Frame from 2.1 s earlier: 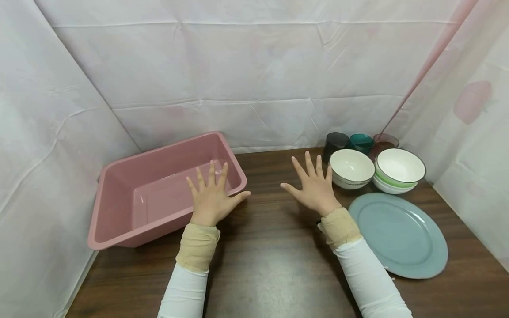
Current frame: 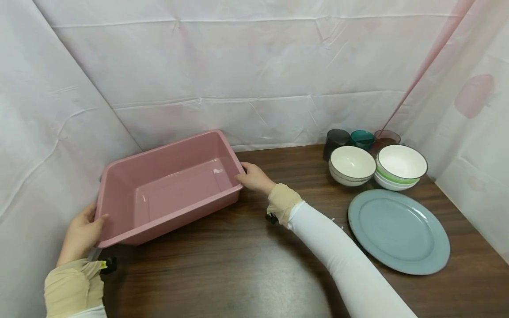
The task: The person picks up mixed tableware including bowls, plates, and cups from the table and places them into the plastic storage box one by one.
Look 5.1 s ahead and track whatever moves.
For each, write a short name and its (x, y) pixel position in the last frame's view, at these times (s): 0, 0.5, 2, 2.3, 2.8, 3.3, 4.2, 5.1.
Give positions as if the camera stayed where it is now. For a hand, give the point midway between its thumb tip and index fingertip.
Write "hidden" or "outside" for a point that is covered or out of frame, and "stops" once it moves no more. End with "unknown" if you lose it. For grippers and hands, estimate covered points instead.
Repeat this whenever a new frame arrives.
pink plastic storage box: (171, 187) (173, 188) (211, 188) (221, 187) (236, 187) (248, 187) (263, 191) (263, 192)
left hand: (100, 209) (103, 211) (141, 200) (151, 197) (166, 195) (177, 194) (188, 197) (194, 194)
right hand: (235, 171) (236, 170) (275, 182) (286, 186) (303, 192) (317, 195) (331, 199) (337, 197)

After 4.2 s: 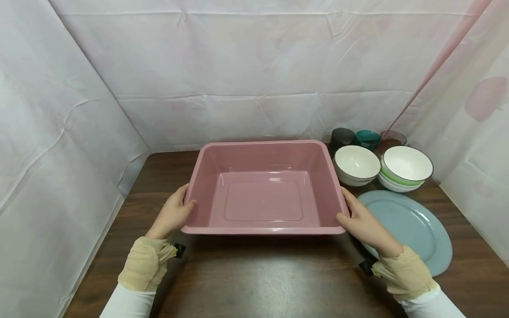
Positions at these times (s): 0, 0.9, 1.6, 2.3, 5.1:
right hand: (335, 199) (341, 197) (380, 184) (418, 191) (441, 214)

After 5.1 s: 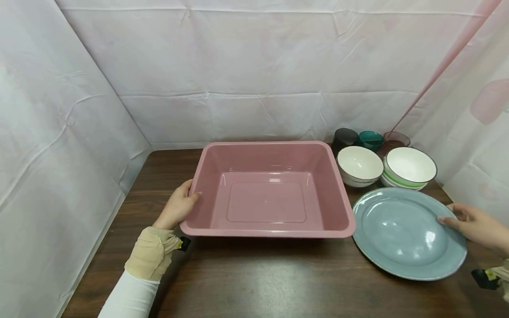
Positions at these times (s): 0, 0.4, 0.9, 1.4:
large blue-gray plate: (408, 233) (410, 233) (411, 222) (412, 209)

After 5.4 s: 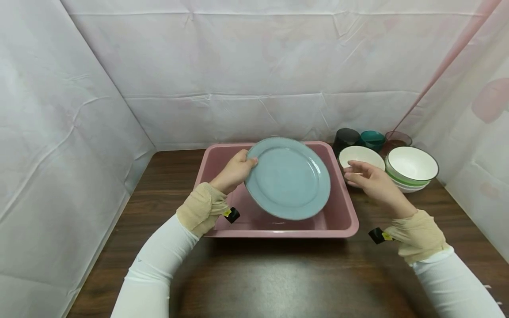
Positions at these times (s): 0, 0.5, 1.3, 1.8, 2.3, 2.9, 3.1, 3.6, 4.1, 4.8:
large blue-gray plate: (288, 178) (286, 190) (286, 196) (285, 197) stops
left hand: (255, 158) (261, 169) (261, 180) (260, 186) (257, 180) (257, 189) (257, 190) (263, 171) (245, 144) (199, 150)
right hand: (347, 167) (336, 179) stops

